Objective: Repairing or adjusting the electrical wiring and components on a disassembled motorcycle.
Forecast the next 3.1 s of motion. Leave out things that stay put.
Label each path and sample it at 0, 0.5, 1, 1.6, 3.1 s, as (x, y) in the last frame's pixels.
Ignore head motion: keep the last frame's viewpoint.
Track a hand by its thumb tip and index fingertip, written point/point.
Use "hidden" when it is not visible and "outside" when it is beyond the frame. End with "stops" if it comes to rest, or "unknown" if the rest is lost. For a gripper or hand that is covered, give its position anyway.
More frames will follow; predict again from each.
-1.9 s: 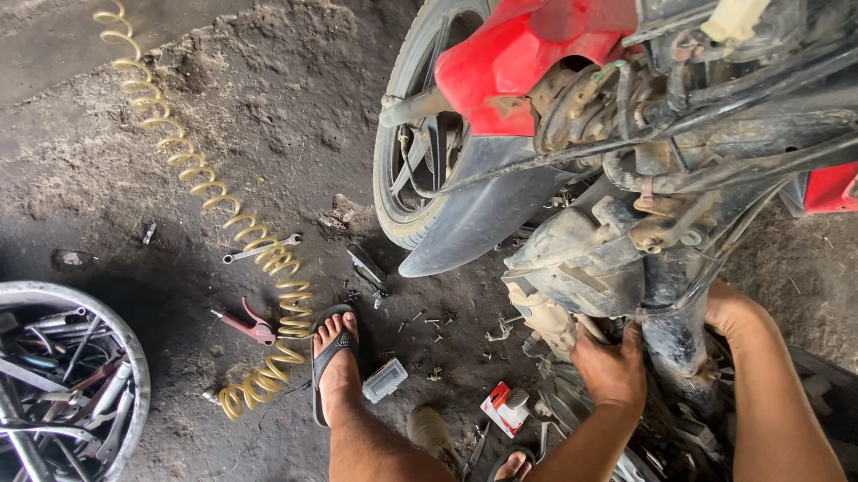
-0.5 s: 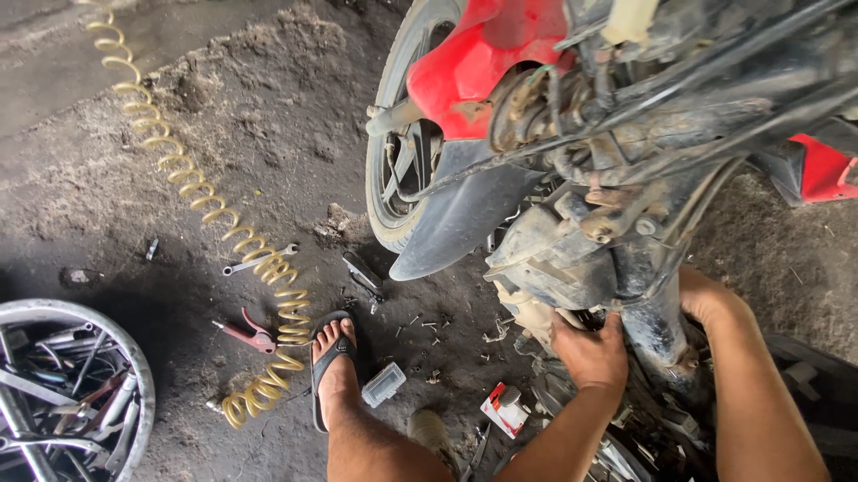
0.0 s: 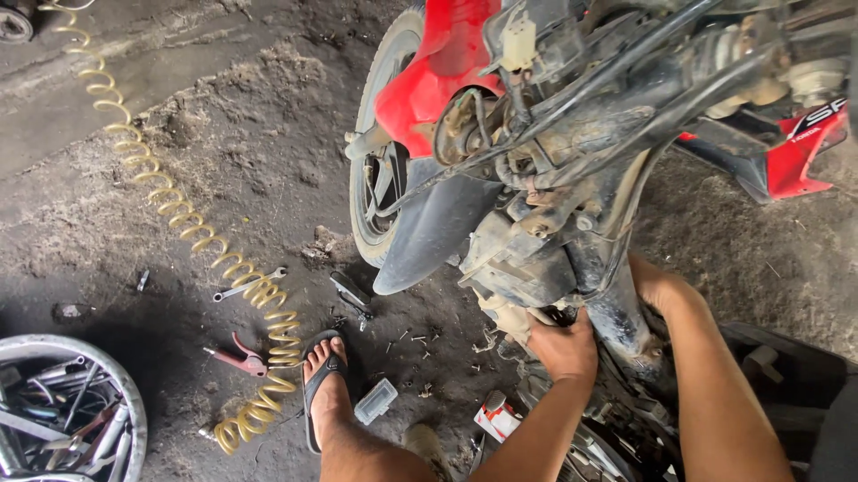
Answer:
left hand: (584, 307)/(546, 296) (580, 316)/(530, 316) (577, 323)/(528, 330) (569, 320)/(531, 324) (574, 323)/(529, 314)
right hand: (603, 263)/(613, 247) (642, 269)/(647, 260) outside (822, 128)/(842, 109) (816, 102)/(841, 70)

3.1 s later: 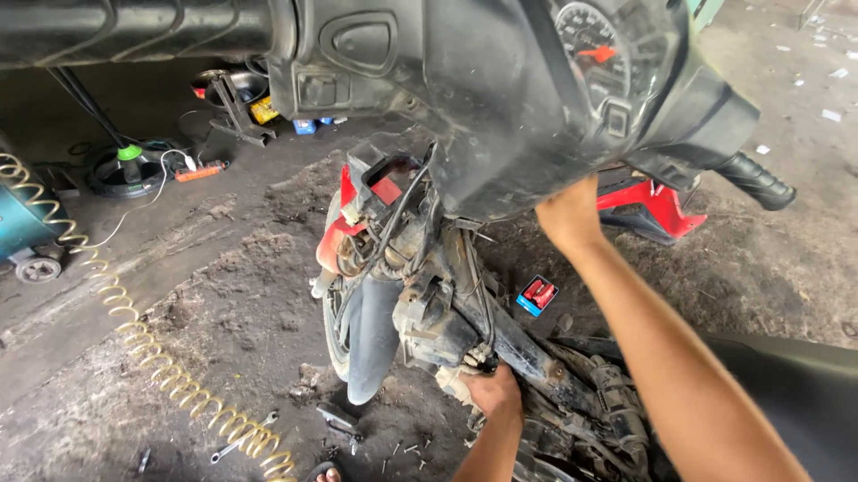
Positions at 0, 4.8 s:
left hand: (504, 366)/(472, 370) (509, 349)/(470, 355)

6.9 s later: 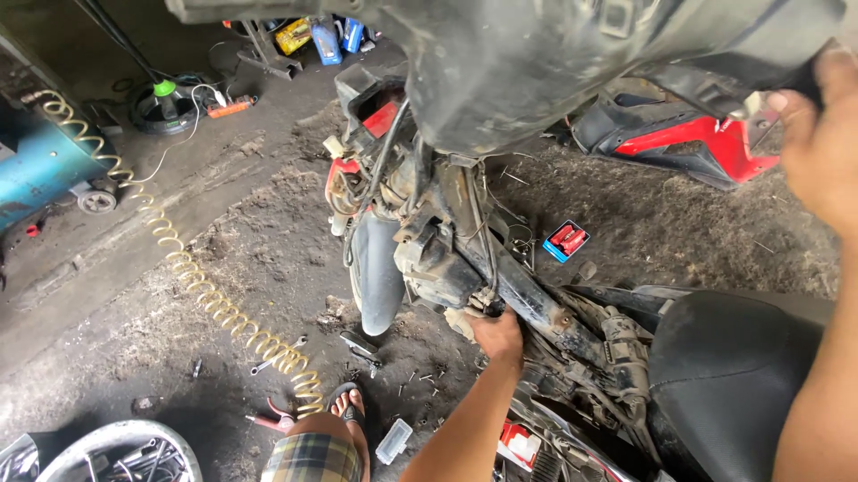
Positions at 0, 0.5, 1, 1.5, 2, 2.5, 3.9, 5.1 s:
right hand: (787, 106)/(804, 89) (778, 117)/(813, 91) (773, 106)/(804, 88) (772, 114)/(816, 89) (769, 113)/(806, 84) (760, 107)/(814, 74) (770, 117)/(800, 90) (760, 106)/(803, 76)

